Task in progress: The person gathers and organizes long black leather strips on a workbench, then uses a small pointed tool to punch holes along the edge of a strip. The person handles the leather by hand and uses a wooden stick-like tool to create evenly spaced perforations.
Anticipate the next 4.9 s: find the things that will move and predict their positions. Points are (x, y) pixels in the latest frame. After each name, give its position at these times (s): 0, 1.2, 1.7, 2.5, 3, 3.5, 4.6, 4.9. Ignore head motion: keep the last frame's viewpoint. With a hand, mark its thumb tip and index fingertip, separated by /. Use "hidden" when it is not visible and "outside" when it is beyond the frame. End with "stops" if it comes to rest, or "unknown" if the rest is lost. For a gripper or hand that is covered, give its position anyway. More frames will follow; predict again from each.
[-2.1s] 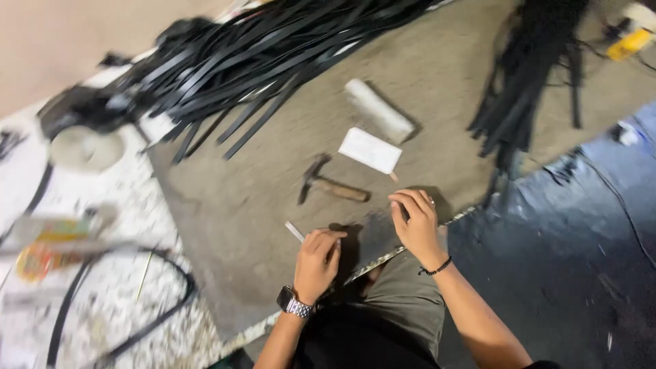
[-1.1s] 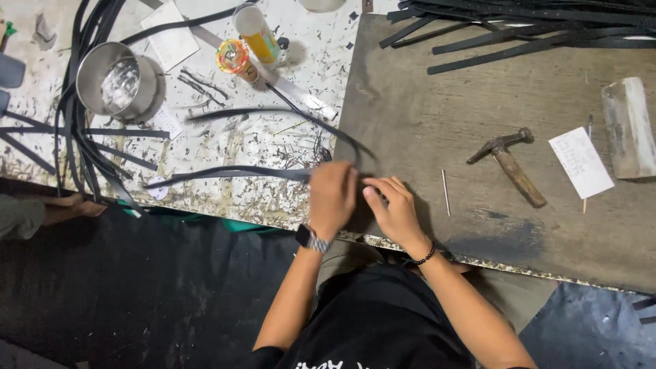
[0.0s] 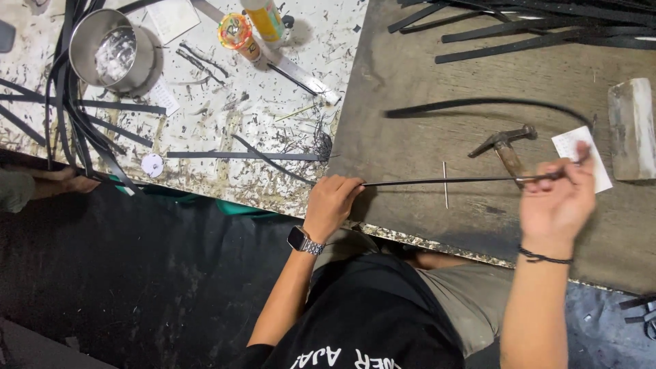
single long black leather strip: (502, 179) (640, 276) (623, 283) (489, 161) (432, 99) (415, 88) stops
bundle of black leather strips: (641, 313) (641, 313) (641, 313) (641, 313) (641, 313) (641, 313) outside outside
left hand: (362, 186)/(360, 184) (440, 209)/(437, 202) (429, 209)/(426, 202) (449, 168)/(439, 155) (367, 118)/(362, 104) (524, 239)/(539, 224) (490, 225)/(496, 211) (487, 230)/(494, 208)
right hand: (565, 167)/(581, 147) outside outside (568, 301)/(540, 301) (505, 179)/(498, 190) outside outside outside

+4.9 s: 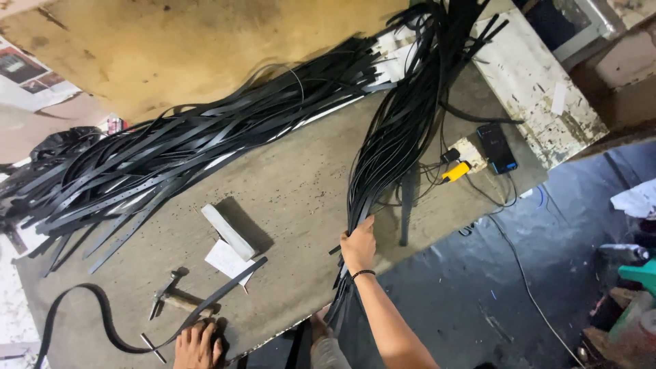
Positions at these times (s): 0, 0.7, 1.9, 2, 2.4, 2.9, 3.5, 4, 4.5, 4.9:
bundle of black leather strips: (402, 128) (401, 132) (409, 125) (413, 118) (409, 128) (405, 125) (398, 121) (402, 116) (386, 123) (375, 127)
left hand: (220, 339)/(214, 321) (354, 238)/(334, 217) (364, 231)/(345, 203) (363, 228)/(345, 205) (352, 227)/(343, 203) (375, 222)/(344, 205) (347, 214)/(333, 207) (348, 206)/(335, 196) (332, 199)/(320, 197) (320, 194)/(313, 186)
right hand: (346, 232)/(374, 214) (378, 214)/(408, 210) (392, 220)/(392, 224) (390, 221)/(389, 231) (383, 210)/(384, 214) (348, 256)/(352, 267) (403, 216)/(400, 222) (377, 209)/(374, 219) (361, 204)/(364, 210) (386, 207)/(384, 211)

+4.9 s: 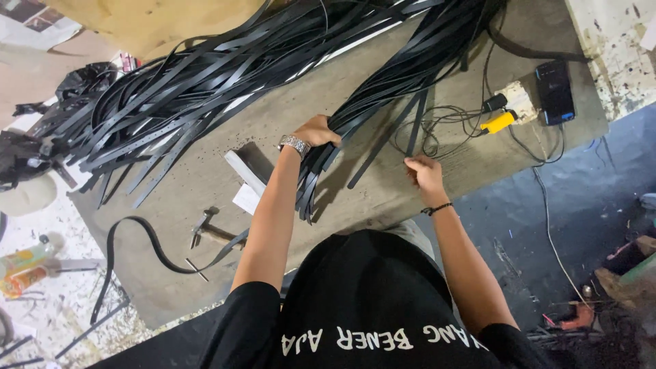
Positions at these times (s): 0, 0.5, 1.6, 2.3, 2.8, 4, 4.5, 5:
bundle of black leather strips: (405, 72) (402, 76) (416, 66) (441, 61) (484, 25) outside outside outside
left hand: (339, 147)/(332, 135) (343, 155)/(337, 142) (355, 154)/(346, 142) (387, 176)/(376, 145) (405, 193)/(395, 156) (373, 226)/(364, 196) (385, 235)/(375, 204) (426, 194)/(402, 162)
right hand: (407, 160)/(405, 164) (358, 169)/(372, 181) (366, 204)/(374, 213) (464, 60)/(415, 57) outside outside outside unknown

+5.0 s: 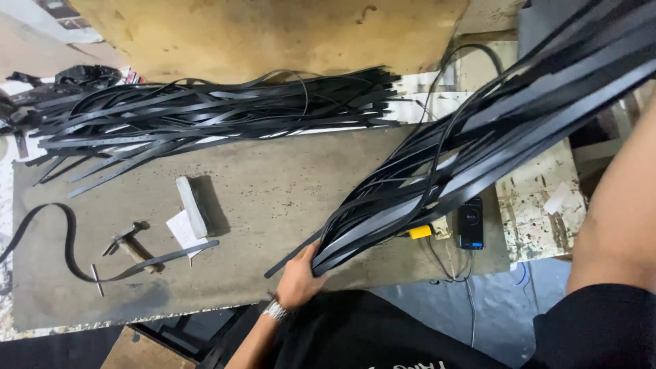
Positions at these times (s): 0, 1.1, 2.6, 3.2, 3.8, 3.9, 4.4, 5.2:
bundle of black leather strips: (482, 138) (388, 125) (266, 258) (407, 186) (395, 162) (400, 157) (391, 164) (361, 177)
left hand: (330, 275)/(320, 239) (401, 215)/(384, 195) (102, 368)/(100, 335) (336, 274)/(316, 259) (367, 203)/(354, 198) (364, 201)/(352, 197) (324, 278)/(327, 263) (265, 266)/(260, 264)

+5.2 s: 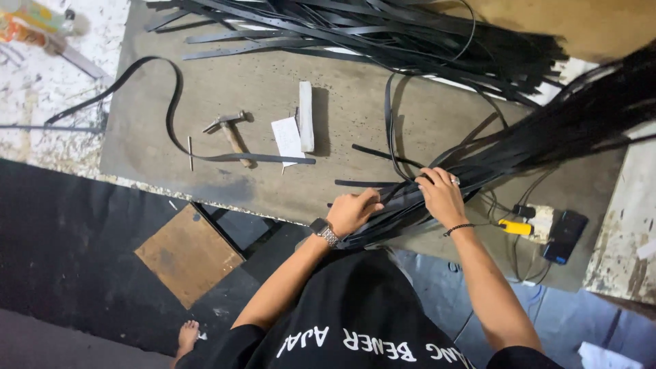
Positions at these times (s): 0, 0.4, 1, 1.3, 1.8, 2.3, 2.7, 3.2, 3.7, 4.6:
bundle of black leather strips: (502, 154) (489, 158) (489, 168) (498, 170) (502, 161) (495, 162) (396, 201) stops
left hand: (377, 205)/(371, 201) (336, 191)/(337, 188) (395, 187)/(401, 162) (395, 192)/(403, 174) (398, 215)/(400, 206) (291, 208)/(296, 204) (256, 226)/(255, 212) (214, 189)/(177, 176) (219, 193)/(182, 177) (225, 163)/(208, 136)
right hand: (420, 187)/(418, 181) (415, 204)/(419, 194) (398, 219)/(414, 226) (402, 222)/(411, 228) (402, 222)/(408, 217) (369, 232)/(392, 224) (302, 221)/(304, 209) (286, 209)/(292, 200) (281, 210)/(280, 200) (245, 186)/(242, 156)

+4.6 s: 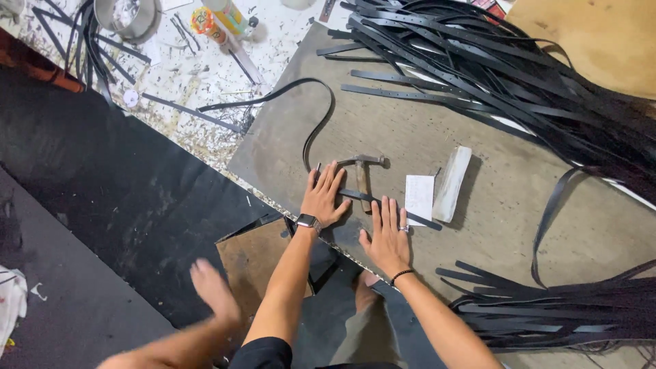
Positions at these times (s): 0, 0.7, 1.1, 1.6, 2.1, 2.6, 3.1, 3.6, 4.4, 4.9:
single long black leather strip: (332, 100) (332, 100) (332, 100) (332, 100) (332, 100) (326, 119) (320, 114) (297, 93) stops
wooden-handled hammer: (363, 178) (363, 178) (363, 178) (363, 178) (363, 178) (363, 178) (363, 178) (361, 170) (390, 167) (390, 167)
thin metal punch: (318, 171) (318, 171) (318, 171) (318, 171) (318, 171) (318, 171) (318, 171) (318, 171) (325, 184) (382, 165)
left hand: (351, 201)/(344, 169) (347, 202)/(347, 177) (340, 211)/(345, 190) (333, 214)/(339, 191) (330, 221)/(335, 195) (285, 166)/(292, 157) (293, 155)/(293, 153) (290, 124)/(289, 107) (320, 181)/(319, 177) (375, 154)/(374, 152)
right hand: (363, 232)/(374, 201) (366, 230)/(382, 204) (364, 225)/(382, 206) (394, 235)/(401, 231) (393, 234)/(398, 222) (396, 231)/(399, 230) (383, 236)/(388, 237) (351, 165)/(355, 158) (391, 200)/(398, 195) (404, 216)/(425, 216)

